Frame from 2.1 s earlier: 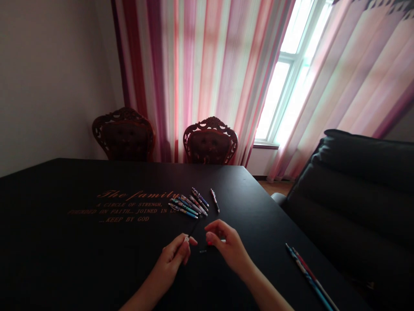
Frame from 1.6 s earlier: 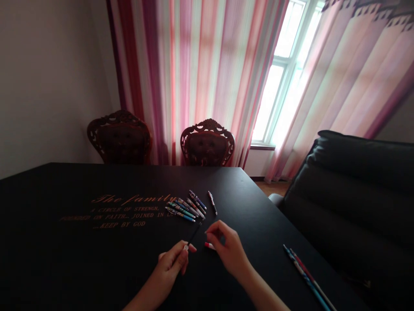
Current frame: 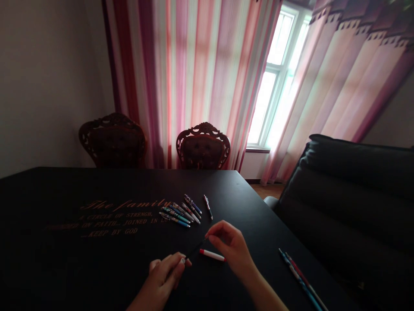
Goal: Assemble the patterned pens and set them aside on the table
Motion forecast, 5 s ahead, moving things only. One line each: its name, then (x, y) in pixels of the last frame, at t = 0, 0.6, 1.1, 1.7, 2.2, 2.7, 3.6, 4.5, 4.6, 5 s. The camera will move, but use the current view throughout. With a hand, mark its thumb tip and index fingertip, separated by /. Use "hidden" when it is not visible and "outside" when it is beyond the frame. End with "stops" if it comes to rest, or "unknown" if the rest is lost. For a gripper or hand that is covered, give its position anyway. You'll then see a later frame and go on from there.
white pen body with red tip and dark refill: (183, 260) (174, 250) (181, 260) (183, 263) (184, 267) (183, 269) (179, 265) (178, 265) (175, 263) (176, 245)
white pen barrel with red threaded end: (212, 255) (209, 240) (220, 226) (212, 237) (202, 255) (196, 262) (192, 257) (190, 260) (191, 257) (200, 241)
left hand: (186, 263)/(189, 268) (179, 249)/(183, 255) (186, 261)/(189, 265) (188, 265)/(190, 270) (190, 270)/(190, 274) (190, 270)/(192, 273) (186, 268)/(188, 268) (186, 268)/(187, 267) (184, 266)/(184, 258) (167, 241)/(173, 242)
right hand: (208, 236)/(209, 236) (212, 245)/(214, 245) (225, 222)/(222, 220) (212, 236)/(212, 232) (201, 261)/(202, 253) (198, 250)/(204, 270) (197, 257)/(198, 258) (197, 255)/(200, 259) (199, 250)/(201, 256) (204, 241)/(206, 242)

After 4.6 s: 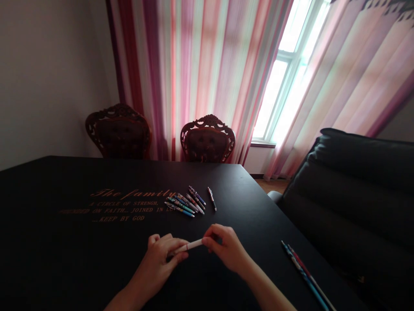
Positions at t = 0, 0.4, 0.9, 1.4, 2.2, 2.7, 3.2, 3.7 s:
white pen body with red tip and dark refill: (181, 249) (182, 232) (178, 232) (179, 229) (175, 230) (176, 229) (288, 230) (304, 260)
white pen barrel with red threaded end: (197, 244) (205, 229) (201, 233) (200, 233) (198, 236) (199, 233) (310, 256) (326, 291)
left hand: (190, 252)/(189, 245) (173, 228)/(178, 229) (171, 228)/(173, 228) (170, 226)/(171, 237) (166, 222)/(177, 224) (162, 219)/(178, 219) (171, 226)/(177, 225) (175, 231)/(178, 228)
right hand: (204, 237)/(206, 243) (209, 230)/(210, 231) (204, 234)/(205, 237) (205, 233)/(207, 237) (203, 240)/(205, 239) (204, 234)/(203, 235) (312, 257)/(310, 260) (336, 297)/(329, 292)

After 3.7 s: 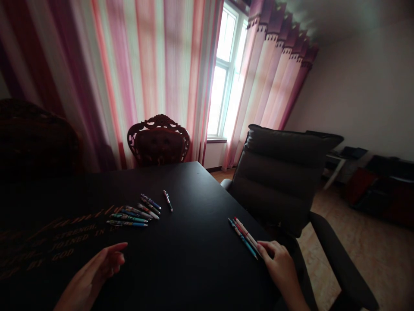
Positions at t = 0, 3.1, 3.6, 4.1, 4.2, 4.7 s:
white pen body with red tip and dark refill: (242, 228) hidden hidden (223, 225) stops
white pen barrel with red threaded end: (255, 244) hidden hidden hidden (204, 241) (204, 241)

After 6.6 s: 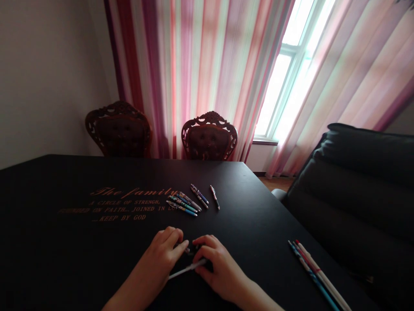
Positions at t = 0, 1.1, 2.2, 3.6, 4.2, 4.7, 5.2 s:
red patterned pen body: (186, 250) (173, 244) (169, 248) (176, 243) (179, 249) (176, 228) (182, 244)
pale white pen grip section: (202, 262) (214, 245) (219, 246) (205, 251) stops
white ink refill: (183, 270) (184, 260) (178, 264) stops
small white pen clicker piece: (203, 242) (203, 242) (203, 242) (203, 242) (198, 247) (194, 250) (191, 243)
left hand: (173, 251)/(192, 244) (168, 262)/(171, 261) (166, 254)/(165, 249) (179, 246)/(179, 245) (185, 254)/(185, 252) (180, 233)/(180, 234) (185, 249)/(184, 247)
right hand: (201, 271)/(194, 267) (219, 247)/(214, 245) (220, 245)/(220, 242) (201, 245)/(200, 248) (198, 246)/(193, 249) (201, 246)/(194, 247) (202, 238)/(199, 242)

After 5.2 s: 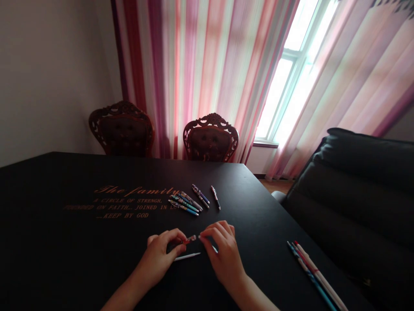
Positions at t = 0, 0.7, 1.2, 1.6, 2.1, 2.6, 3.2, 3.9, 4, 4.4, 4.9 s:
red patterned pen body: (185, 242) (187, 244) (182, 228) (171, 224) (181, 237) (180, 230) (180, 236) (183, 239) (183, 240) (183, 237) (181, 235)
pale white pen grip section: (214, 249) (214, 249) (214, 249) (214, 249) (214, 249) (214, 249) (214, 249) (214, 249) (214, 249) (214, 249) (217, 231)
white ink refill: (184, 257) (184, 257) (181, 257) (203, 225) (199, 235) (192, 222) (195, 231) (198, 236) (198, 238) (198, 235) (195, 232)
small metal spring: hidden hidden hidden hidden hidden hidden (211, 229) (208, 236) (208, 237) (206, 234) (202, 231)
small white pen clicker piece: (199, 237) (197, 240) (186, 223) hidden hidden hidden hidden hidden hidden hidden hidden
left hand: (188, 246)/(187, 244) (188, 249)/(189, 248) (183, 233)/(183, 233) (169, 227)/(170, 225) (179, 240)/(182, 239) (180, 234)/(181, 233) (178, 239)/(181, 237) (180, 242)/(183, 241) (180, 243)/(184, 242) (181, 241)/(184, 241) (177, 238)/(180, 237)
right hand: (204, 236)/(202, 239) (202, 241)/(199, 244) (196, 254)/(194, 253) (218, 233)/(215, 236) (215, 233)/(212, 235) (210, 247)/(210, 248) (216, 232)/(215, 236) (214, 236)/(213, 241) (213, 236)/(212, 241) (214, 236)/(215, 238) (220, 232)/(219, 233)

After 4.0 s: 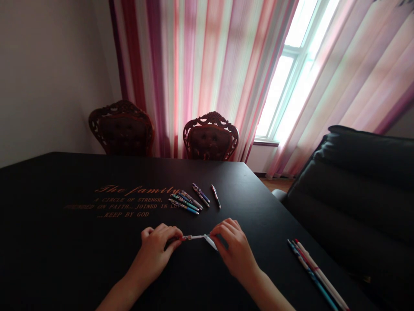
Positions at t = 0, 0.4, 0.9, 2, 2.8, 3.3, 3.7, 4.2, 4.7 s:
red patterned pen body: (184, 238) (183, 236) (181, 234) (188, 242) (190, 242) stops
pale white pen grip section: (212, 243) (212, 243) (217, 230) (207, 239) (208, 240) stops
small metal spring: (208, 236) (206, 232) (203, 230) hidden hidden hidden hidden hidden hidden
right hand: (213, 235)/(212, 240) (214, 235)/(215, 236) (220, 231)/(219, 231) (211, 239)/(210, 240) (208, 241)/(209, 243) (207, 242)/(209, 250) stops

